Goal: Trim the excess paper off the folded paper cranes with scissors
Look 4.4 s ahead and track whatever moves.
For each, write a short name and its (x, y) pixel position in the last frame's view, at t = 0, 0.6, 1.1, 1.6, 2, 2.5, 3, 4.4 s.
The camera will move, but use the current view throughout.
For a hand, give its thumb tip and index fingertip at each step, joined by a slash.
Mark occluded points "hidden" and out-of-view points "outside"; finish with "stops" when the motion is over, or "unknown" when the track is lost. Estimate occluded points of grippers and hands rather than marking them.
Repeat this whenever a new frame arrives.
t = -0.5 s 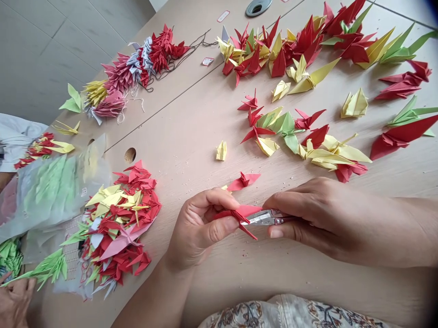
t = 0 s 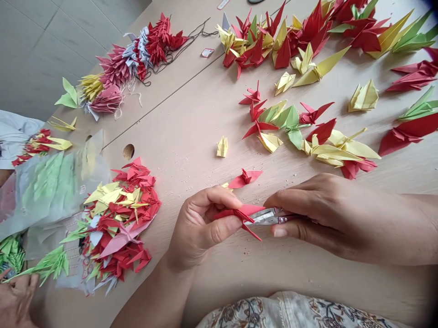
red paper crane: (244, 214) (230, 196) (239, 203) (239, 203) (240, 205) (241, 205) (237, 202) (241, 209)
left hand: (251, 220)/(242, 208) (236, 204)/(224, 203) (247, 213)/(237, 213) (242, 219)/(240, 214) (239, 221)/(242, 211) (240, 219)/(240, 213) (234, 211)/(234, 212) (231, 216)/(237, 208)
right hand: (268, 225)/(273, 226) (271, 233)/(294, 239) (266, 216)/(291, 226) (266, 216)/(294, 228) (268, 219)/(291, 228) (274, 220)/(293, 230) (274, 217)/(293, 229) (282, 213)/(281, 224)

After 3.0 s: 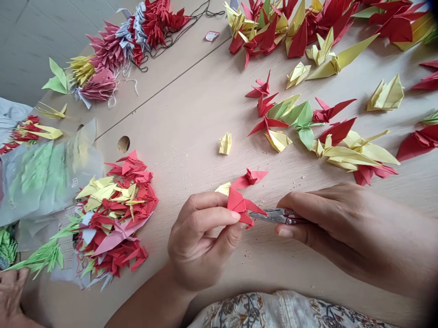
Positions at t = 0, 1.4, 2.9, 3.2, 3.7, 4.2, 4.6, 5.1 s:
red paper crane: (242, 207) (246, 215) (247, 217) (249, 217) (248, 214) (250, 215) (248, 212) (246, 211)
left hand: (238, 216)/(240, 219) (235, 221)/(243, 215) (244, 226)/(246, 220) (246, 228)/(247, 223) (242, 226)/(242, 219) (244, 226)/(245, 219) (240, 224)/(242, 217) (240, 221)/(247, 210)
right hand: (282, 224)/(299, 236) (288, 219)/(287, 229) (279, 221)/(280, 226) (284, 221)/(282, 225) (282, 221)/(280, 224) (283, 219)/(286, 229) (283, 219)/(286, 225) (267, 221)/(272, 217)

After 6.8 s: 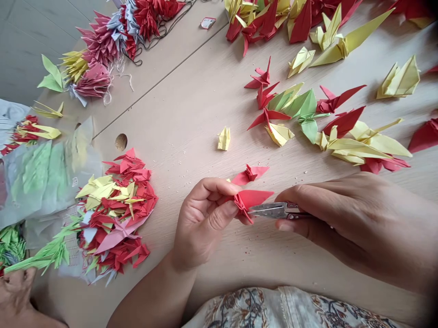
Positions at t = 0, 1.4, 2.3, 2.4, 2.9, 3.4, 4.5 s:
red paper crane: (244, 202) (249, 207) (249, 209) (249, 210) (248, 212) (242, 206) (247, 207)
left hand: (242, 207)/(242, 196) (246, 207)/(248, 200) (249, 209)/(244, 204) (249, 211)/(243, 204) (249, 211)/(240, 202) (240, 201)/(237, 196) (248, 217)/(241, 209)
right hand: (282, 213)/(277, 210) (281, 221)/(292, 226) (281, 222)/(285, 225) (281, 223)/(284, 222) (282, 225)/(280, 222) (281, 224)/(280, 220) (281, 218)/(289, 221)

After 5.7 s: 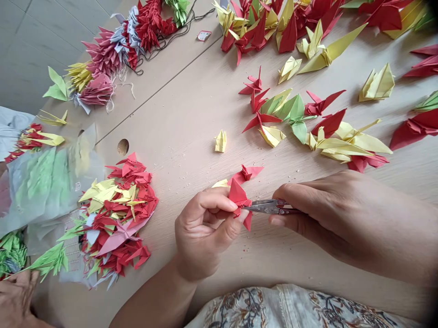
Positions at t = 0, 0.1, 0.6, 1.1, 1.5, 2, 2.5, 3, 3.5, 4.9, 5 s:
small pink-handled thread snips: (275, 207) (275, 207) (275, 207) (276, 206) (276, 207) (280, 192) (283, 178) (294, 176) hidden (280, 207) (275, 217)
red paper crane: (240, 201) (241, 201) (242, 203) (242, 203) (243, 203) (239, 196) (261, 208) (262, 202) (266, 201) hidden hidden
left hand: (247, 214)/(239, 212) (248, 214)/(240, 213) (248, 215)/(244, 216) (243, 216)/(243, 211) (243, 215)/(245, 211) (245, 205)/(241, 202) (265, 216)/(251, 197) (267, 216)/(250, 196) (282, 219)/(246, 193) (137, 200)/(130, 184) (179, 192)/(172, 168)
right hand: (275, 211)/(292, 224) (273, 207)/(290, 220) (278, 208)/(294, 223) (280, 208)/(287, 220) (281, 208)/(283, 217) (263, 213)/(294, 209) (255, 206)/(289, 199) (260, 204)/(288, 198) unknown

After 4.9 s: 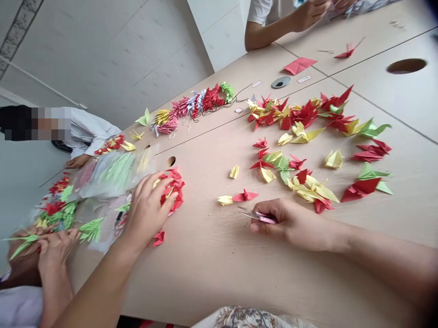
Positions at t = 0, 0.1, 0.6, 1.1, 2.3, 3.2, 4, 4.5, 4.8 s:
small pink-handled thread snips: (260, 217) (256, 223) (257, 220) (263, 202) (263, 219) (259, 218) (267, 218) (264, 213) (262, 210)
small yellow paper crane: (225, 200) (225, 200) (225, 199) (233, 210) (240, 214) (239, 216) (245, 217) (248, 219) (244, 218)
left hand: (177, 193)/(176, 183) (202, 195)/(202, 180) (231, 203)/(230, 194) (238, 213)/(234, 207) (245, 228)/(240, 210) (242, 221)/(240, 217) (243, 219)/(236, 214) (247, 225)/(240, 225) (245, 223)/(242, 216)
right hand: (249, 230)/(266, 233) (249, 234)/(270, 234) (249, 232)/(269, 232) (246, 209)/(263, 221) (247, 226)/(250, 230) (244, 230)/(242, 223) (259, 227)/(266, 236) (244, 223)/(269, 235) (241, 221)/(262, 235)

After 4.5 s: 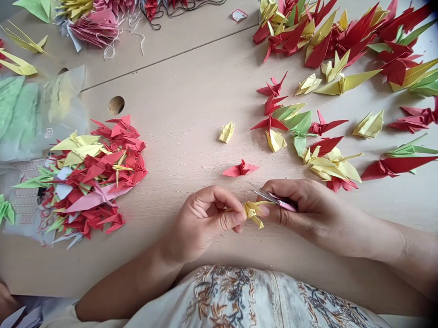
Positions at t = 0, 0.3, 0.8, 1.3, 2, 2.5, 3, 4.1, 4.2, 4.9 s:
small pink-handled thread snips: (274, 199) (278, 199) (276, 199) (274, 194) (275, 200) (267, 207) (265, 213) stops
small yellow paper crane: (254, 211) (252, 214) (254, 223) (253, 227) (243, 221) (231, 212) (234, 216) stops
left hand: (250, 218)/(239, 216) (250, 219)/(243, 204) (254, 230)/(239, 215) (259, 238)/(258, 218) (247, 230)/(248, 214) (234, 212)/(232, 207) (235, 215)/(234, 209) (238, 212)/(239, 210) (239, 212)/(238, 211) (240, 211)/(236, 208)
right hand: (247, 215)/(274, 223) (249, 221)/(271, 230) (252, 215)/(273, 232) (245, 218)/(261, 223) (255, 222)/(262, 225) (253, 222)/(257, 231) (257, 230)/(260, 233) (262, 229)/(249, 221) stops

